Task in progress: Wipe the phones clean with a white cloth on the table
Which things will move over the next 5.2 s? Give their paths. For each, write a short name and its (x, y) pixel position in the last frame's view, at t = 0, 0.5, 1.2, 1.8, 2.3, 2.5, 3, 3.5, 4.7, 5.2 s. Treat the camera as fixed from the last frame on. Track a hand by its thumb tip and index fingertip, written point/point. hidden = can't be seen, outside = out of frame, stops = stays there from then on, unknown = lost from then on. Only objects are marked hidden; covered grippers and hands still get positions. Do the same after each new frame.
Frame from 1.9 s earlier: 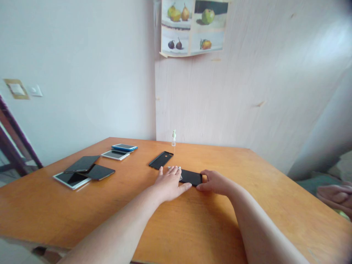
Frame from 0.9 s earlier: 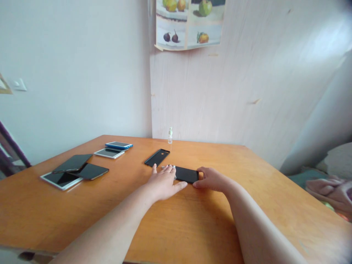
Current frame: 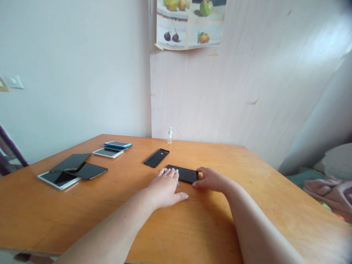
small white cloth: (176, 176) (175, 175) (175, 175) (177, 178) (179, 178) (181, 185) (181, 183) (183, 184) (179, 179) (181, 181)
left hand: (190, 197)/(180, 173) (191, 195)/(178, 174) (191, 198)/(179, 175) (195, 209)/(185, 178) (195, 204)/(186, 176) (194, 199)/(187, 176) (193, 195)/(187, 174) (195, 200)/(190, 175) (190, 187)/(184, 170) (192, 191)/(187, 173)

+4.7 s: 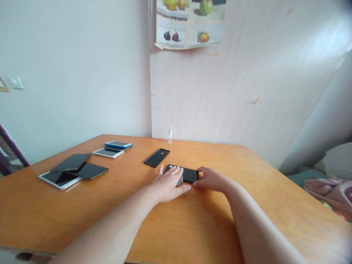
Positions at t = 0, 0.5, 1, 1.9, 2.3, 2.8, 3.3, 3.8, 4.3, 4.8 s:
small white cloth: (179, 179) (181, 181) (185, 185) (179, 178) (177, 176) (179, 177) (181, 179) (183, 181) (186, 184) (186, 186)
left hand: (191, 187)/(185, 170) (192, 190)/(187, 172) (195, 194)/(192, 175) (191, 186)/(184, 169) (188, 181)/(182, 168) (189, 182)/(183, 168) (192, 186)/(187, 170) (193, 187)/(189, 172) (196, 195)/(192, 175) (196, 198)/(194, 176)

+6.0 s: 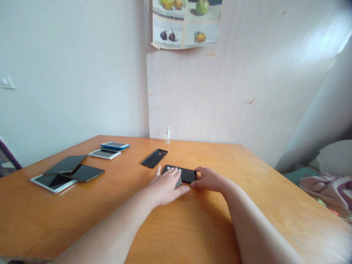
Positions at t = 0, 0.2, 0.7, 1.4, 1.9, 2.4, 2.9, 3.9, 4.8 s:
small white cloth: (178, 181) (174, 177) (172, 176) (185, 188) (181, 185) (180, 183) (180, 182) (179, 179) (185, 185)
left hand: (190, 188)/(183, 172) (187, 188)/(178, 170) (185, 188)/(176, 171) (197, 205)/(195, 180) (194, 202)/(189, 176) (193, 199)/(187, 173) (192, 197)/(186, 172) (191, 190)/(183, 170) (196, 197)/(192, 175)

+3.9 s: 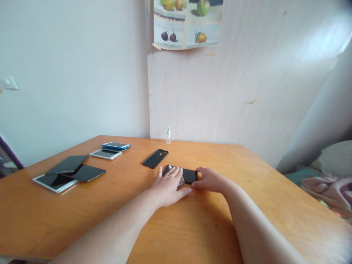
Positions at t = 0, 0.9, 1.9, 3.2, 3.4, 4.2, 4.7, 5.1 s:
small white cloth: (180, 180) (186, 185) (187, 187) (179, 179) (186, 186) (182, 181) (182, 181) (187, 186)
left hand: (191, 190)/(184, 171) (197, 197)/(193, 176) (199, 204)/(196, 178) (190, 187)/(184, 170) (197, 201)/(193, 176) (192, 187)/(186, 171) (192, 188)/(186, 171) (198, 200)/(195, 177)

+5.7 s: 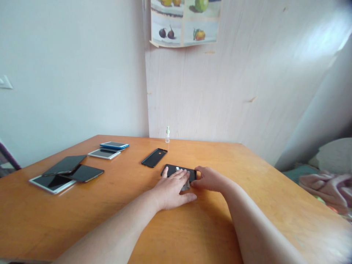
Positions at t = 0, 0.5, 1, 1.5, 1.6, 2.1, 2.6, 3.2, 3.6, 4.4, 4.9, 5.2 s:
small white cloth: (185, 184) (184, 182) (182, 180) (182, 180) (177, 176) (177, 176) (179, 177) (173, 175) (178, 177) (173, 176) (172, 175) (176, 177)
left hand: (196, 196)/(192, 174) (194, 192)/(190, 173) (192, 190)/(187, 171) (193, 190)/(186, 171) (188, 183)/(180, 168) (188, 184)/(180, 168) (190, 186)/(180, 169) (185, 182)/(174, 166) (191, 190)/(180, 169) (187, 186)/(173, 167) (186, 185)/(172, 167) (191, 190)/(177, 169)

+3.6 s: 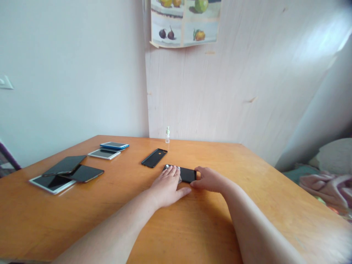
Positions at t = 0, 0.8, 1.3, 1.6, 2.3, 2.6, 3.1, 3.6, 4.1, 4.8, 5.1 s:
left hand: (191, 190)/(180, 170) (187, 186)/(173, 167) (186, 186)/(172, 167) (191, 190)/(177, 170) (188, 187)/(171, 167) (191, 193)/(177, 171) (188, 188)/(174, 168) (191, 191)/(182, 170) (191, 195)/(185, 171) (174, 169)/(175, 161) (171, 173)/(173, 163)
right hand: (193, 186)/(194, 175) (193, 186)/(194, 175) (193, 185)/(194, 175) (193, 186)/(194, 175) (193, 186)/(194, 175) (193, 186)/(194, 175) (192, 184)/(193, 174) (192, 180)/(193, 170) (192, 180)/(193, 170) (193, 180)/(194, 168) (187, 172)/(186, 166)

